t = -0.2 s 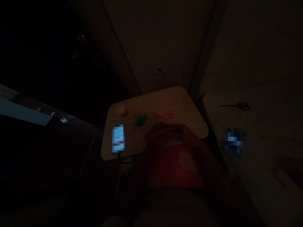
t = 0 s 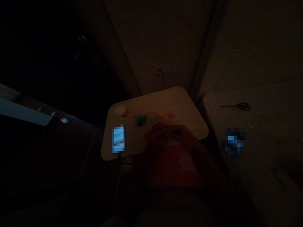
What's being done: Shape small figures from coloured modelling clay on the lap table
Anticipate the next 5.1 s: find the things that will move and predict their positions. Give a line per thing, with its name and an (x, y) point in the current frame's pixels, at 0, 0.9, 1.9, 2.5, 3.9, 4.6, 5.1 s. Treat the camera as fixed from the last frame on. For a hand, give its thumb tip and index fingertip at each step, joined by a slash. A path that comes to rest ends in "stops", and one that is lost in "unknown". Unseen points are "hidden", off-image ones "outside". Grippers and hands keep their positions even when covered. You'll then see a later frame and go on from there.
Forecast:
left hand: (171, 136)/(171, 132) (169, 133)/(168, 128) (168, 133)/(169, 130) (169, 133)/(169, 131) (167, 132)/(166, 127) (166, 131)/(168, 125) (169, 133)/(167, 128)
right hand: (166, 136)/(167, 136) (166, 131)/(167, 131) (165, 132)/(165, 133) (165, 133)/(166, 135) (166, 131)/(167, 131) stops

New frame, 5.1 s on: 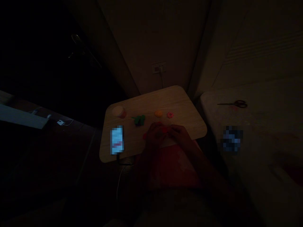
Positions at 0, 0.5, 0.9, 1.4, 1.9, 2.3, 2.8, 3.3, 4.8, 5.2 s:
left hand: (168, 133)/(166, 128) (167, 133)/(168, 129) (169, 134)/(169, 129) (170, 135)/(172, 129) (170, 136)/(171, 128) (169, 135)/(172, 131) stops
right hand: (167, 129)/(167, 133) (165, 132)/(167, 134) (164, 133)/(164, 134) (164, 135)/(164, 136) (164, 135)/(165, 136) (164, 136)/(165, 136) (165, 133)/(166, 134) stops

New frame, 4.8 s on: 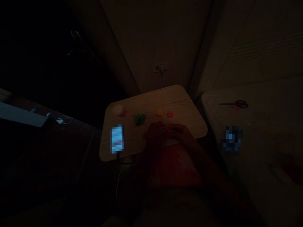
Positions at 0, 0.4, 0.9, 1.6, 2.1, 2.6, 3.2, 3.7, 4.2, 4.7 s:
red clay piece: (167, 131) (168, 131) (167, 131) (170, 125) (171, 125) (170, 124) stops
teal plastic modelling tool: hidden hidden hidden (167, 132) (167, 132) (171, 134) (170, 126) (169, 125) stops
left hand: (168, 133)/(168, 130) (170, 135)/(171, 130) (169, 134)/(167, 128) (155, 130)/(156, 127) (164, 133)/(166, 130) (166, 134)/(168, 134) (162, 130)/(164, 128) (164, 128)/(167, 127) stops
right hand: (166, 132)/(168, 133) (166, 133)/(168, 134) (168, 130)/(168, 133) (171, 124)/(169, 123) (175, 129)/(173, 126) (174, 125)/(172, 126) (173, 124)/(170, 123) (176, 122)/(174, 122) (175, 120)/(174, 120) (174, 119)/(173, 119)

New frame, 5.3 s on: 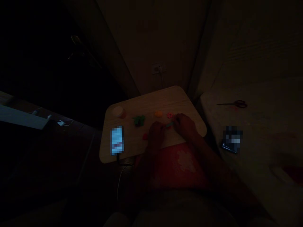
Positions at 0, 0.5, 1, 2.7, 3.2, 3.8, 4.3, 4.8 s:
teal plastic modelling tool: (169, 125) (175, 124) (186, 124) (192, 128) stops
left hand: (164, 127)/(166, 128) (160, 129)/(162, 125) (147, 138)/(149, 134) unknown
right hand: (174, 119)/(174, 120) (183, 119)/(180, 121) (195, 123)/(195, 124) (140, 171)/(135, 134) (141, 174)/(137, 136) (160, 132)/(158, 118) (169, 128)/(172, 125) (168, 131)/(166, 126)

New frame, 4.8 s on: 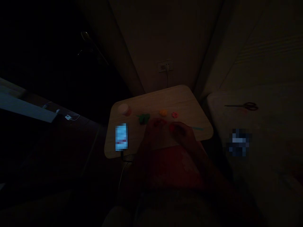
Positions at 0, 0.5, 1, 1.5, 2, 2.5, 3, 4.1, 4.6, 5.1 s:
red clay piece: (172, 127) (172, 126) (173, 127) (172, 128) (172, 127) (173, 130) (173, 131) (170, 130) (167, 123) (168, 123)
left hand: (165, 123)/(165, 122) (170, 126)/(170, 126) (171, 127)/(170, 126) (172, 127)/(169, 130) (172, 129)/(170, 125) (171, 132)/(171, 129) (172, 134)/(173, 131) (171, 131)/(171, 127) unknown
right hand: (173, 131)/(171, 126) (173, 128)/(175, 123) (173, 127)/(176, 124) (172, 129)/(176, 124) (173, 129)/(176, 124) (173, 131)/(175, 124) (173, 133)/(174, 125) (175, 133)/(174, 126) (168, 123)/(171, 124) (171, 123)/(170, 123)

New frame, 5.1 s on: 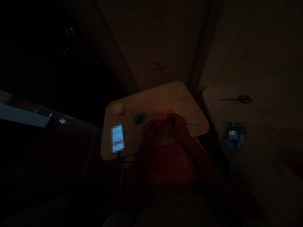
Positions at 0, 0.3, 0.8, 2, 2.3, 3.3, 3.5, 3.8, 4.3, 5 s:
red clay lump: (155, 125) (161, 126) (166, 127) (167, 131) stops
left hand: (161, 122)/(162, 124) (164, 126)/(164, 125) (167, 130)/(165, 121) (170, 134)/(171, 130) (170, 135)/(173, 128) (168, 132)/(168, 130) (169, 133)/(168, 127) (168, 133)/(168, 128) (168, 132)/(168, 128) (167, 130)/(168, 130)
right hand: (168, 121)/(166, 121) (164, 129)/(161, 123) (167, 128)/(166, 127) (165, 134)/(166, 135) (165, 132)/(165, 134) (165, 133)/(165, 132) (166, 131)/(166, 130) (166, 132)/(167, 133) (167, 131)/(168, 130) (166, 131)/(167, 133)

